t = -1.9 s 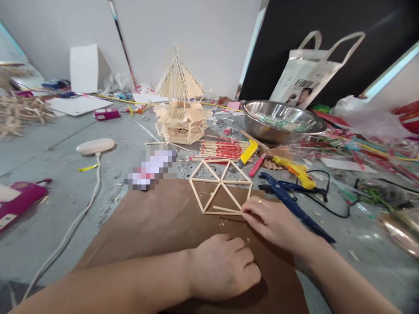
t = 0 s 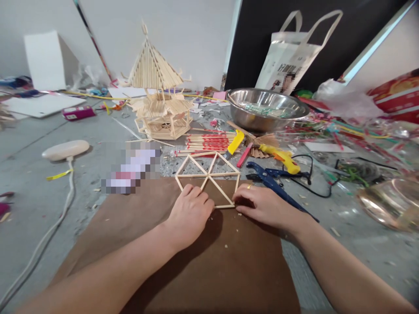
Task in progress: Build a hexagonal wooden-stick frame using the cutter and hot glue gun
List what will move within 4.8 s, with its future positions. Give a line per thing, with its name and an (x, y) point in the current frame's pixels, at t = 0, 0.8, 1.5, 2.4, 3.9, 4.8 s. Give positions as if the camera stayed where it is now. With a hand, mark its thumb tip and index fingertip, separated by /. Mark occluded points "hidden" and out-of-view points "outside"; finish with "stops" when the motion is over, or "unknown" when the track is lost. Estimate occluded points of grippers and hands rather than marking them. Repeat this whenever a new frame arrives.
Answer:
short wooden stick: (221, 207) (220, 206) (223, 176) (218, 157) (234, 175) hidden
blue-handled cutter: (274, 181) (274, 181) (274, 181) (273, 175) (258, 179) (252, 184)
left hand: (211, 207)/(207, 211) (210, 205)/(207, 210) (211, 172)/(209, 163) (220, 158)/(225, 165) (233, 178)/(236, 186) (229, 186)/(239, 188)
right hand: (239, 206)/(235, 204) (233, 204)/(232, 207) (242, 187)/(242, 189) (276, 186)/(277, 182) (258, 192)/(255, 170) (256, 197)/(249, 178)

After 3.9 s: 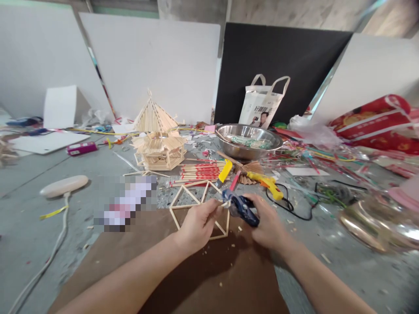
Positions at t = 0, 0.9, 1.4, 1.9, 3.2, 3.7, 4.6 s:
short wooden stick: (221, 205) hidden hidden hidden (216, 222) (215, 232) (212, 237)
blue-handled cutter: (242, 208) (238, 213) (239, 213) (236, 212) (245, 196) (253, 205) (253, 205)
left hand: (220, 209)/(224, 215) (218, 215)/(227, 217) (217, 216)/(226, 217) (218, 213)/(221, 218) (216, 223)/(217, 226) (214, 234)/(216, 236) (209, 243)/(208, 240)
right hand: (246, 220)/(240, 199) (244, 225)/(236, 206) (246, 226)/(236, 207) (244, 226)/(237, 210) (243, 202)/(245, 191) (225, 229)/(223, 232) (222, 235)/(219, 238)

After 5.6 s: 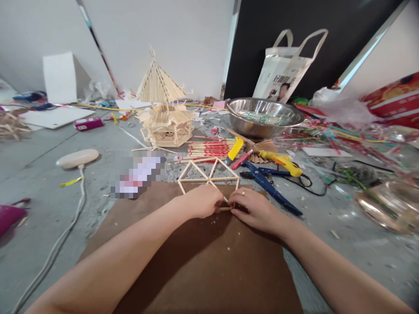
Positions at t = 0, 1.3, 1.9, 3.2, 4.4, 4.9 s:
short wooden stick: (224, 208) (212, 209) (212, 209) (213, 210) hidden hidden
left hand: (219, 210)/(216, 210) (204, 207)/(204, 208) (200, 209)/(200, 211) (204, 211)/(202, 208) (210, 208)/(207, 210) (210, 210)/(212, 212)
right hand: (234, 209)/(229, 208) (232, 208)/(227, 210) (232, 207)/(227, 210) (232, 207)/(227, 210) (255, 182)/(252, 181) (287, 168)/(293, 163)

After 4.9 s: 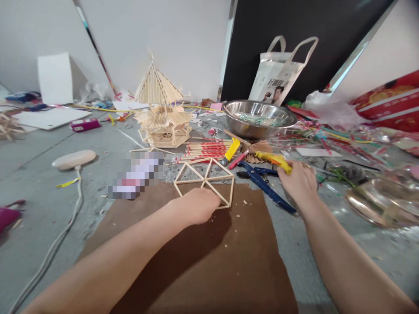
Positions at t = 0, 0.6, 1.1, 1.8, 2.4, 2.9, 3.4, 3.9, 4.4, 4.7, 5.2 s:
short wooden stick: hidden (215, 177) (192, 157) (187, 154) (197, 158) (199, 159) (199, 160) stops
yellow hot glue gun: (275, 160) (284, 154) (253, 168) (260, 173) (225, 204) (220, 206) (220, 206) (225, 203) (229, 201) (231, 201) (233, 200)
left hand: (208, 209)/(210, 210) (204, 181)/(204, 182) (194, 165)/(190, 167) (190, 159)/(187, 160) (198, 164)/(195, 165) (198, 166)/(196, 168) stops
right hand: (281, 167)/(287, 162) (304, 158)/(306, 153) (269, 176)/(262, 168) (257, 188)/(252, 188) (231, 217)/(228, 217) (224, 219)/(220, 215) (224, 220)/(218, 213) (229, 217)/(226, 216) (232, 215)/(225, 211) (234, 215)/(227, 210) (238, 215)/(229, 210)

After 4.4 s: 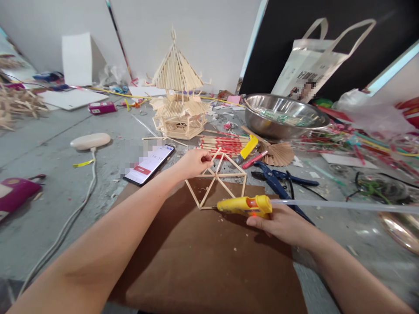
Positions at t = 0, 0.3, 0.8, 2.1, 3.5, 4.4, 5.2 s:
short wooden stick: (214, 157) (213, 158) (214, 158) (215, 163) (215, 176) stops
yellow hot glue gun: (247, 205) (250, 205) (253, 205) hidden (270, 203) (275, 202) (280, 204)
left hand: (211, 164)/(210, 164) (211, 164)/(210, 165) (212, 165)/(211, 165) (212, 167)/(211, 168) (214, 179)/(214, 179) stops

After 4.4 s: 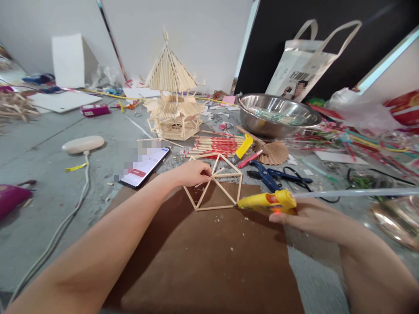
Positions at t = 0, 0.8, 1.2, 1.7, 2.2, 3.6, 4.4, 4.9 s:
short wooden stick: (210, 178) (210, 178) (211, 178) (215, 188) (221, 204) stops
yellow hot glue gun: (270, 201) (274, 202) (289, 187) (308, 159) hidden (288, 163) stops
left hand: (209, 179)/(210, 180) (209, 180)/(209, 181) (209, 179)/(210, 180) (213, 190)/(213, 192) (217, 206)/(214, 207) (217, 209)/(214, 210) (216, 208)/(218, 208) (217, 208)/(220, 207)
right hand: (272, 215)/(265, 213) (278, 217)/(264, 207) (282, 198)/(284, 207) (304, 156)/(304, 166) unknown

